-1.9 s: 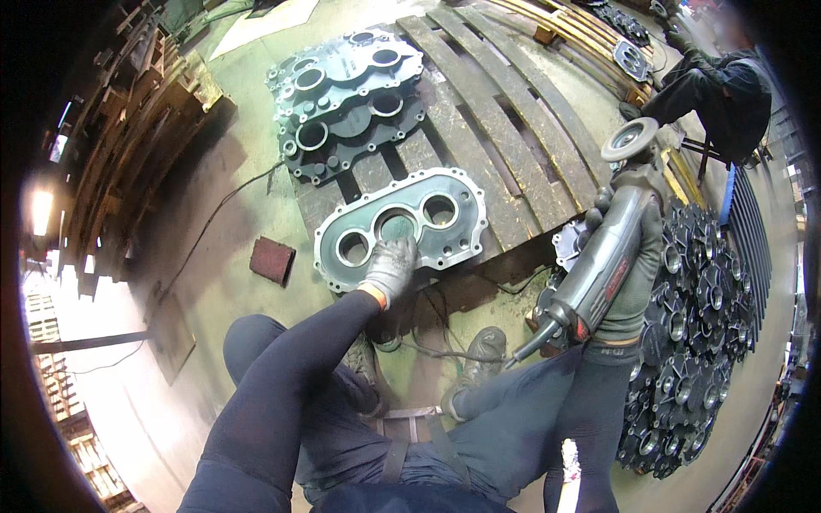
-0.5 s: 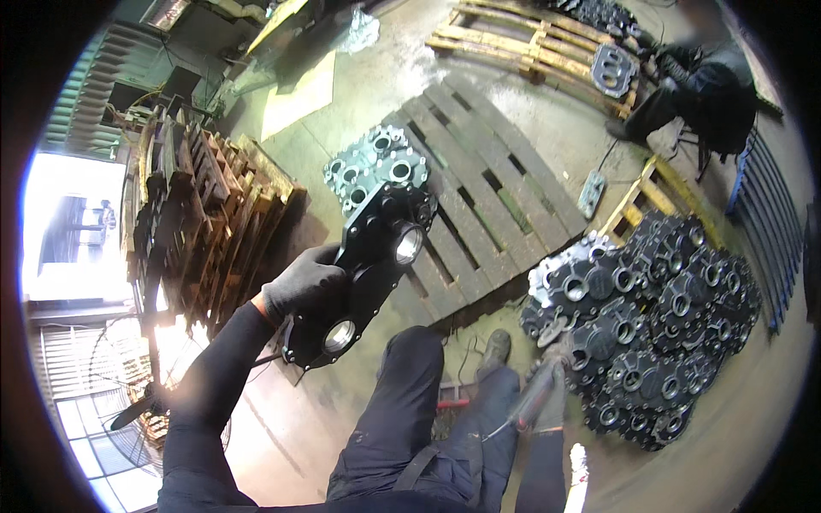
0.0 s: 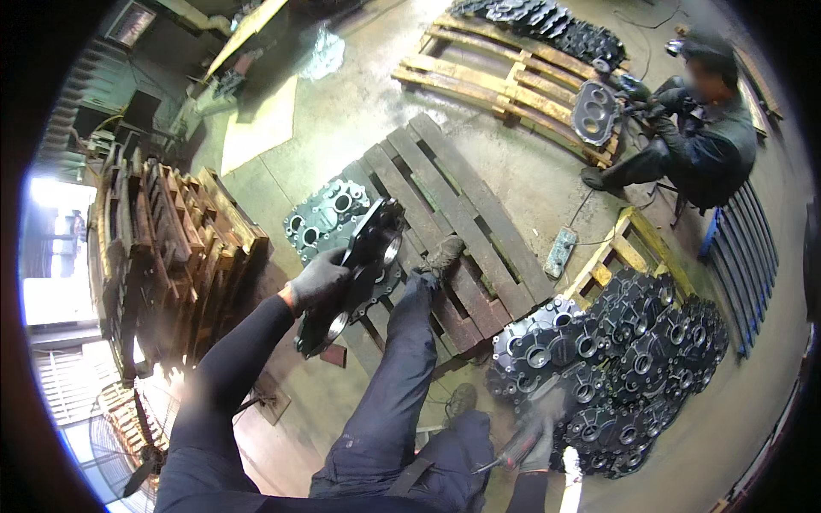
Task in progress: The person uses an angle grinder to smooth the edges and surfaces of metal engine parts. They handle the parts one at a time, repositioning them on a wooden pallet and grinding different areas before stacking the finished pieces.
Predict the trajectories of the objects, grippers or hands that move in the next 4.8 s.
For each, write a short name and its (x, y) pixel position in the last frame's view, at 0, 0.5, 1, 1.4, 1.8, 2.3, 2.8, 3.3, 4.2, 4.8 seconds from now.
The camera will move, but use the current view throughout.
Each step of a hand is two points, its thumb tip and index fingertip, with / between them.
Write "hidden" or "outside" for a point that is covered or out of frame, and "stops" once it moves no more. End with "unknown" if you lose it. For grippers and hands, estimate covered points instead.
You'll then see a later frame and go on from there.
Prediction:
angle grinder: (530, 430) (516, 378) (509, 379) (511, 361) (503, 354) (497, 366) (491, 358) (516, 383) (494, 389) (491, 354)
gray metal gearbox cover: (353, 272) (408, 168) (405, 153) (400, 162) (405, 148) (404, 155) stops
left hand: (357, 271)/(363, 256) (409, 180)/(415, 173) (396, 160)/(402, 156) (383, 154)/(384, 151) (411, 188)/(404, 165) (408, 187)/(405, 165) (404, 185)/(398, 165) (362, 315)/(355, 311) (338, 265)/(329, 268) (346, 291)/(339, 268)
right hand: (549, 414)/(532, 411) (534, 363)/(517, 367) (521, 357)/(508, 367) (520, 343)/(508, 353) (515, 331)/(506, 343) (504, 356)/(490, 361) (507, 349)/(494, 356) (528, 388)/(517, 370) (511, 379)/(494, 377) (506, 340)/(493, 351)

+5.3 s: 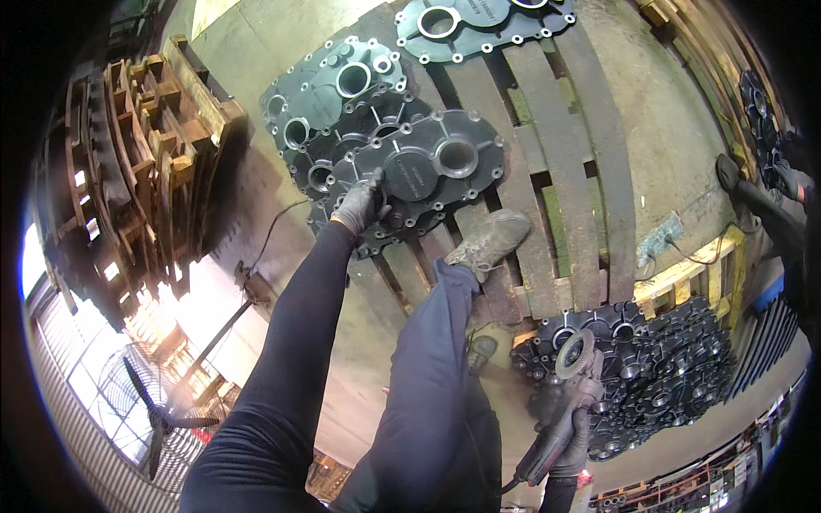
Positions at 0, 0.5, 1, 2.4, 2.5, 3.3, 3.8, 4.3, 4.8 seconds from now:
angle grinder: (562, 413) (560, 415) (548, 427) (534, 399) (533, 401) (529, 390) (535, 387) (530, 424) (512, 467)
gray metal gearbox cover: (409, 177) (418, 181) (457, 113) (486, 20) (488, 20) (484, 8) (479, 2) (473, 5) (473, 5)
left hand: (388, 208)/(377, 172) (389, 173)/(387, 185) (412, 105)/(418, 116) (463, 42)/(446, 18) (466, 43)/(450, 17) (513, 14)/(518, 14) (508, 17)/outside (308, 332)/(307, 330) (348, 430)/(350, 429)
right hand: (582, 411)/(558, 395) (580, 416)/(558, 403) (570, 427)/(544, 409) (549, 408)/(527, 397) (548, 408)/(525, 397) (536, 399)/(513, 392) (543, 392)/(521, 386) (548, 426)/(526, 407) (534, 473)/(520, 448)

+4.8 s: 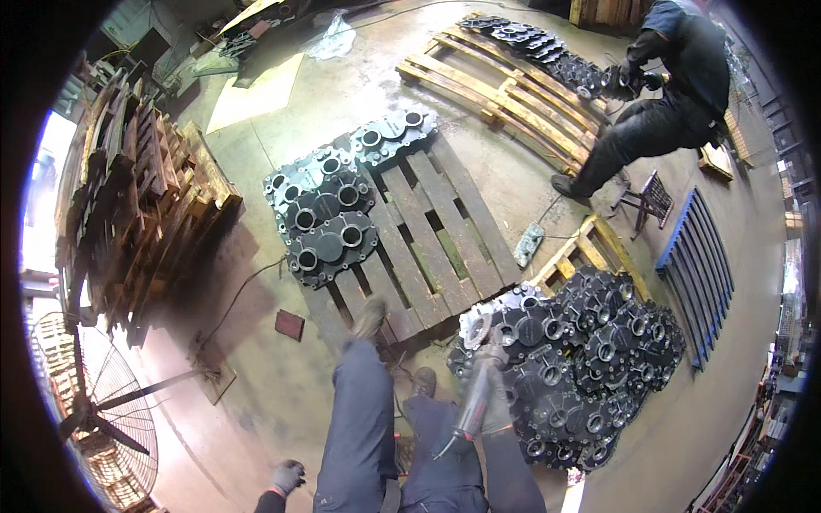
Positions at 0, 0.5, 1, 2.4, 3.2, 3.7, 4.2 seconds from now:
angle grinder: (476, 387) (459, 414) (415, 379) (432, 383) (447, 383) (435, 387) (424, 401)
left hand: (300, 464)/(302, 467) (282, 409)/(292, 397) (278, 453)/(300, 447) (281, 350)/(277, 336) outside outside/(395, 509) (358, 385)/(364, 372)
right hand: (495, 370)/(474, 368) (476, 397)/(458, 394) (426, 366)/(417, 357) (451, 381)/(441, 365) (468, 384)/(458, 363) (452, 383)/(440, 368) (435, 399)/(426, 380)

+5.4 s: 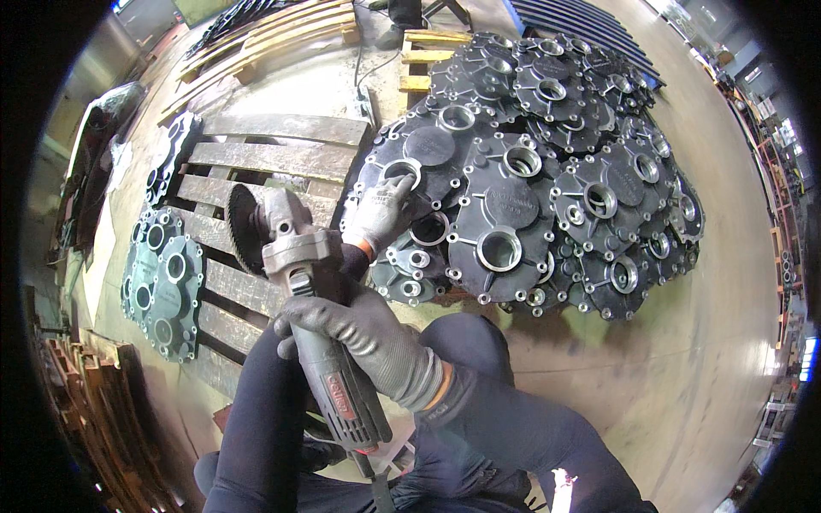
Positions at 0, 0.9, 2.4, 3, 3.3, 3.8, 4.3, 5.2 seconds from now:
angle grinder: (314, 327) (318, 322) (312, 342) (303, 352) (317, 359) (334, 352) (435, 264) (444, 268)
gray metal gearbox cover: (509, 205) (509, 205) (508, 208) (511, 211) (507, 208) (538, 213) (572, 213) (572, 213)
gray metal gearbox cover: (622, 182) (622, 182) (622, 182) (622, 182) (622, 182) (622, 182) (614, 181) (582, 178)
left hand: (415, 207)/(413, 176) (404, 211)/(404, 201) (488, 303)/(514, 273) (467, 302)/(493, 273) (452, 297)/(480, 273) (465, 303)/(488, 259) (565, 253)/(590, 217) (538, 267)/(571, 216)
right hand: (294, 307)/(283, 312) (290, 307)/(283, 311) (276, 314)/(274, 301) (258, 322)/(257, 314) (274, 321)/(267, 308) (300, 321)/(287, 321) (426, 248)/(403, 232) (459, 256)/(389, 252)

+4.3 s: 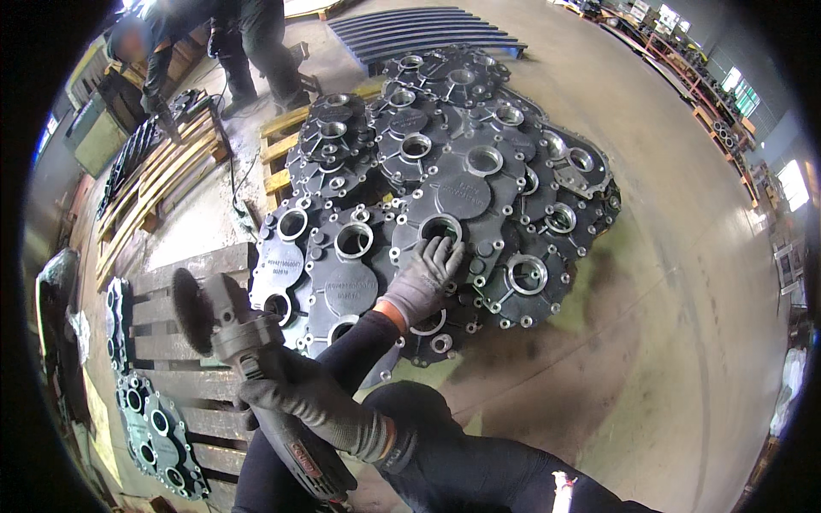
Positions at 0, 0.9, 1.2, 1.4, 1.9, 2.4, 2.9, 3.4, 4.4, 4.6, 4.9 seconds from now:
angle grinder: (267, 391) (255, 402) (265, 412) (219, 449) (231, 434) (238, 426) (256, 400) (214, 449) (193, 480) (194, 493) (196, 502)
gray metal gearbox cover: (350, 287) (350, 287) (350, 287) (350, 287) (350, 287) (350, 287) (350, 287) (350, 287) (298, 372) (295, 385) (282, 409)
gray metal gearbox cover: (462, 196) (413, 223) (440, 233) (404, 245) (435, 245) (441, 226) (453, 240) (426, 259) stops
left hand: (452, 288)/(459, 242) (419, 321)/(428, 258) (444, 321)/(457, 270) (414, 326)/(423, 278) (456, 316)/(449, 258) (443, 284)/(429, 233) (493, 329)/(491, 276) (302, 389)/(285, 385) (348, 459)/(346, 452) (339, 450)/(337, 442) (325, 439)/(323, 431)
right hand: (245, 388)/(239, 374) (243, 399)/(225, 399) (248, 402)/(230, 389) (196, 450)/(182, 426) (221, 453)/(194, 413) (222, 453)/(195, 402) (252, 432)/(233, 374) (201, 474)/(173, 417) outside/(184, 474) outside/(167, 479) outside/(159, 480)

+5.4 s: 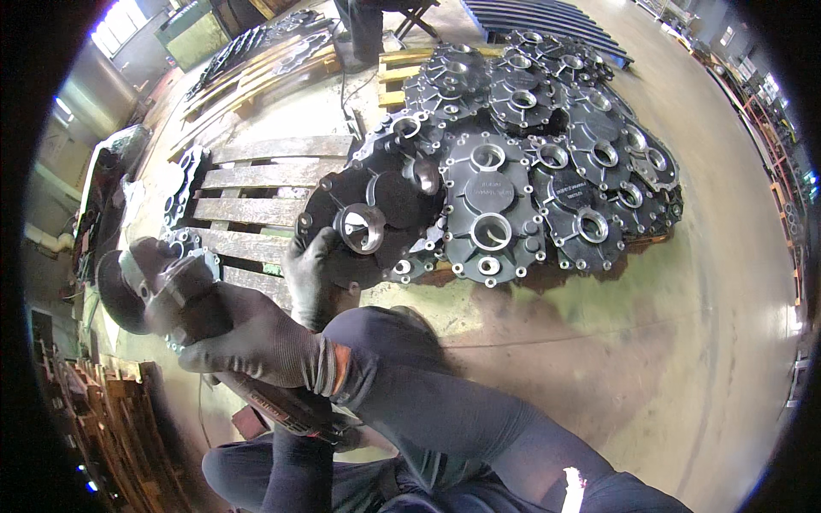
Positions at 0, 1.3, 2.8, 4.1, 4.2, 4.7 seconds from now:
angle grinder: (212, 333) (242, 319) (271, 308) (255, 309) (249, 313) (257, 296)
gray metal gearbox cover: (387, 203) (232, 308) (271, 334) (224, 376) (224, 376) (248, 363)
left hand: (328, 230)/(332, 223) (222, 288)/(222, 287) (262, 305)/(252, 302) (209, 374)/(209, 375) (218, 358)/(215, 353) (301, 340)/(297, 340)
right hand: (190, 369)/(168, 317) (213, 297)/(222, 304) (229, 257)/(239, 275) (223, 276)/(242, 284) (216, 283)/(236, 288) (232, 266)/(248, 276)

